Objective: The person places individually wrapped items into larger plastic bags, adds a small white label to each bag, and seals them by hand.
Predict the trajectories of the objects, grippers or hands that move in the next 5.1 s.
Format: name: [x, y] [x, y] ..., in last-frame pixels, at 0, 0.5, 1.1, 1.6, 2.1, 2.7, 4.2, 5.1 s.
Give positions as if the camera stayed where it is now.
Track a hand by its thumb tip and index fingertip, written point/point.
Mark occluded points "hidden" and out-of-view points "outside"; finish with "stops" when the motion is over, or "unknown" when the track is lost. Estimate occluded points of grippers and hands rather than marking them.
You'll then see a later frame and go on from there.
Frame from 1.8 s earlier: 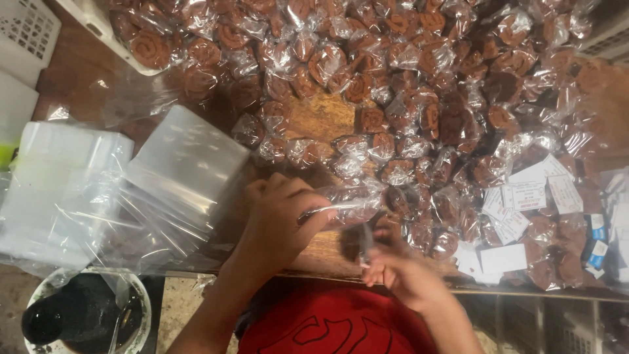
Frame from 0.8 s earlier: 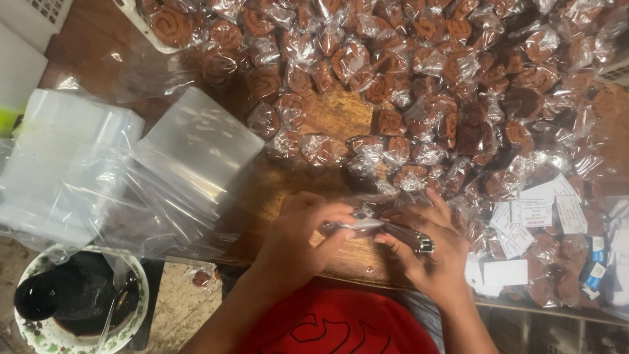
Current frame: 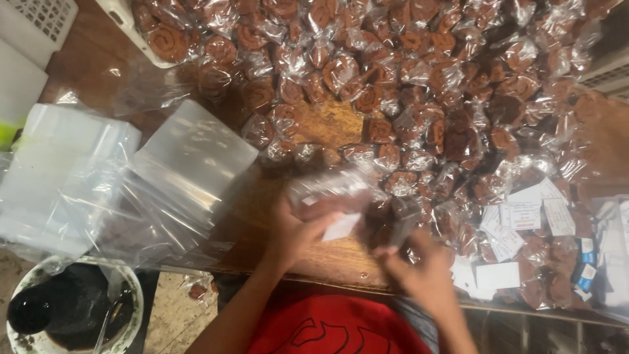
filled plastic bag with white label: [332, 194] [307, 209] hidden hidden hidden hidden hidden hidden
small metal stapler: [401, 228] [383, 211] [360, 190] stops
clear plastic bag: hidden hidden hidden [198, 177] [249, 222] [299, 268] [317, 253] [336, 253]
bunch of white paper labels: hidden hidden outside [489, 172] stops
wrapped brown swirl roll: hidden hidden [369, 205] [369, 205] [369, 205] [369, 205] [351, 216] [325, 215]
left hand: [338, 217]/[317, 194] [275, 192]/[275, 183] [231, 189]/[220, 166] [197, 171]/[188, 184] unknown
right hand: [380, 250]/[381, 239] [421, 229]/[389, 207] outside [454, 156]/[490, 130] [387, 185]/[380, 182] [393, 195]/[399, 186] [351, 235]/[352, 209] [320, 230]/[324, 242]

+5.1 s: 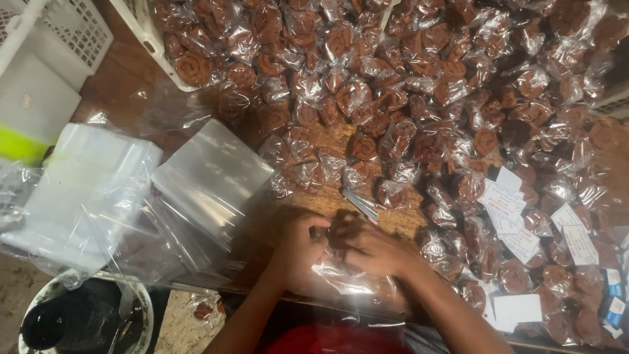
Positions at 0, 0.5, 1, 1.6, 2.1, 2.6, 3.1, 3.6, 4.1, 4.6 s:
clear plastic bag: [349, 275] [349, 265] [353, 275] [356, 288] [357, 289] [356, 295] [342, 290] [337, 297] [333, 297] [327, 291]
wrapped brown swirl roll: [339, 236] [345, 239] [349, 251] hidden hidden hidden hidden hidden hidden hidden
wrapped brown swirl roll: hidden hidden hidden hidden hidden hidden [393, 234] [338, 244] [338, 245] hidden
left hand: [323, 241]/[330, 223] [323, 244]/[333, 226] [330, 242]/[338, 235] [344, 249]/[348, 239] [352, 251]/[361, 240] [349, 247]/[362, 236] [336, 245]/[346, 238] [334, 254]/[326, 228] [335, 254]/[336, 227] [351, 241]/[359, 225]
right hand: [335, 251]/[338, 264] [368, 139]/[376, 119] [287, 215]/[283, 190] [380, 290]/[378, 281] [372, 304]/[379, 281] [394, 312]/[373, 288] [392, 243]/[387, 217] [335, 254]/[326, 238] [339, 251]/[333, 231] [332, 270]/[331, 257]

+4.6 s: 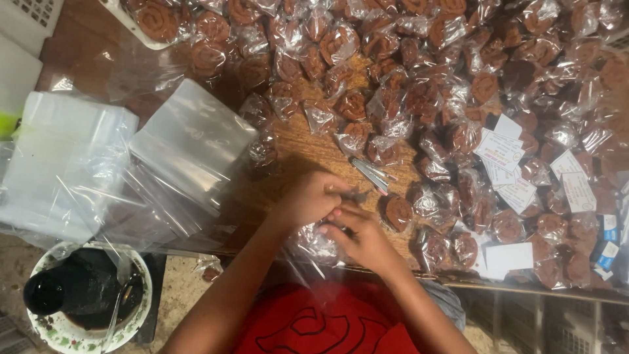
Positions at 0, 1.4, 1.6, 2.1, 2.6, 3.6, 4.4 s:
clear plastic bag: [316, 251] [331, 216] [328, 206] [320, 201] [327, 204] [337, 198] [335, 210]
left hand: [340, 201]/[348, 185] [331, 248]/[315, 194] [279, 228]/[282, 211] [306, 206]/[295, 189] [316, 208]/[306, 202] [345, 194]/[336, 161] [346, 202]/[332, 170]
right hand: [322, 231]/[320, 217] [348, 215]/[337, 212] [380, 206]/[368, 208] [331, 238]/[340, 227] [339, 232]/[350, 220] [352, 204]/[346, 198] [358, 212]/[349, 206]

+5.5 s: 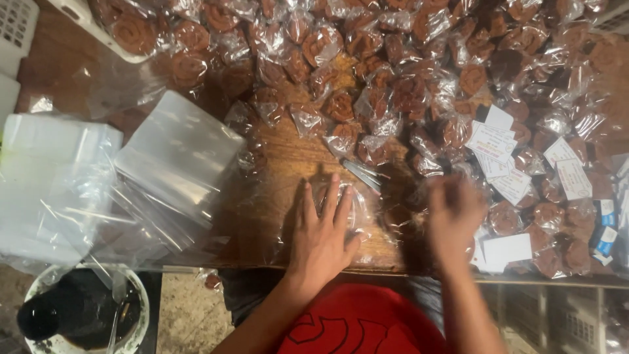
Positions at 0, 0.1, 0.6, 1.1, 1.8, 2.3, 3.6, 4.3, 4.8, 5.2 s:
clear plastic bag: [334, 216] [324, 215] [299, 208] [300, 207] [297, 207] [300, 206] [292, 196] [282, 202] [301, 205] [324, 211]
wrapped brown swirl roll: hidden hidden hidden hidden [398, 135] [366, 168] [367, 203] hidden hidden hidden
left hand: [358, 235]/[350, 192] [347, 230]/[350, 190] [332, 216]/[322, 177] [332, 215]/[321, 178] [330, 217]/[320, 177] [324, 217]/[322, 178] [304, 230]/[317, 190] [315, 251]/[347, 192] [385, 278]/[415, 243] [319, 207]/[315, 170]
right hand: [429, 187]/[426, 185] [453, 136]/[456, 135] [396, 133]/[417, 95] [439, 105]/[453, 71] [389, 134]/[395, 121] [359, 189]/[352, 167] [364, 215]/[366, 187] [325, 220]/[319, 195] [309, 213]/[307, 186] [321, 211]/[328, 191]

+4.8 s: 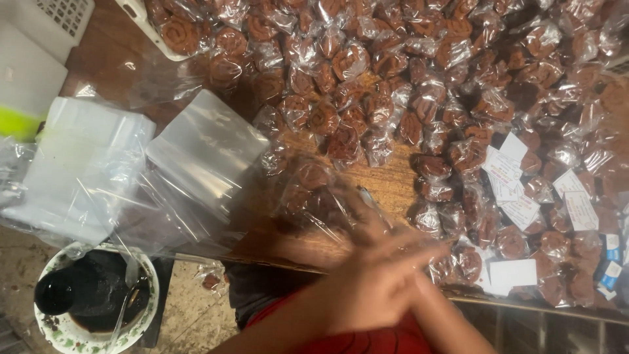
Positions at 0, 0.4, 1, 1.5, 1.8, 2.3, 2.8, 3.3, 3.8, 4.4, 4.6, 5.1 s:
clear plastic bag: [319, 205] [340, 213] [342, 218] [345, 210] [343, 208] [342, 206] [342, 199] [343, 201] stops
wrapped brown swirl roll: hidden hidden hidden hidden hidden hidden hidden hidden hidden [416, 20] [413, 37] [403, 68]
left hand: [401, 278]/[432, 246] [336, 209]/[335, 173] [347, 227]/[334, 183] [352, 227]/[334, 182] [351, 224]/[333, 181] stops
right hand: [326, 213]/[326, 188] [338, 212]/[346, 194] [356, 229]/[344, 220] [403, 82]/[389, 56] [370, 90]/[376, 87] [392, 57]/[400, 16] [398, 15]/outside [400, 79]/[401, 62] [429, 34]/[433, 46] [403, 34]/[405, 23] [403, 43]/[402, 39] [382, 84]/[398, 76]

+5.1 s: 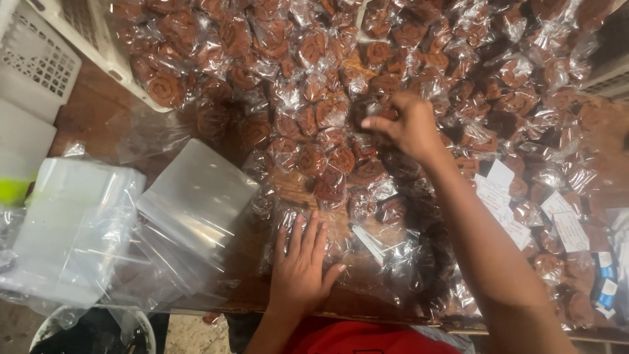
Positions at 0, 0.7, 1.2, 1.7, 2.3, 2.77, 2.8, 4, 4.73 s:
clear plastic bag: [337, 249] [334, 260] [315, 263] [319, 262] [317, 259] [319, 257] [319, 257] [321, 265] [312, 269]
wrapped brown swirl roll: hidden hidden [345, 217] [348, 202] [375, 208] [375, 207] [376, 207] [404, 305] [357, 291]
left hand: [344, 265]/[323, 224] [334, 274]/[318, 233] [382, 319]/[392, 287] [388, 298]/[362, 285] [365, 293]/[381, 273] [369, 288]/[378, 275] [368, 286]/[374, 278] [353, 291]/[355, 276] [368, 335]/[399, 289]
right hand: [363, 129]/[378, 120] [361, 199]/[355, 193] [331, 225]/[338, 219] [339, 211]/[343, 202] [377, 231]/[383, 205] [374, 222]/[371, 203] [375, 222]/[374, 209] [411, 313]/[407, 281] [373, 297]/[371, 310]

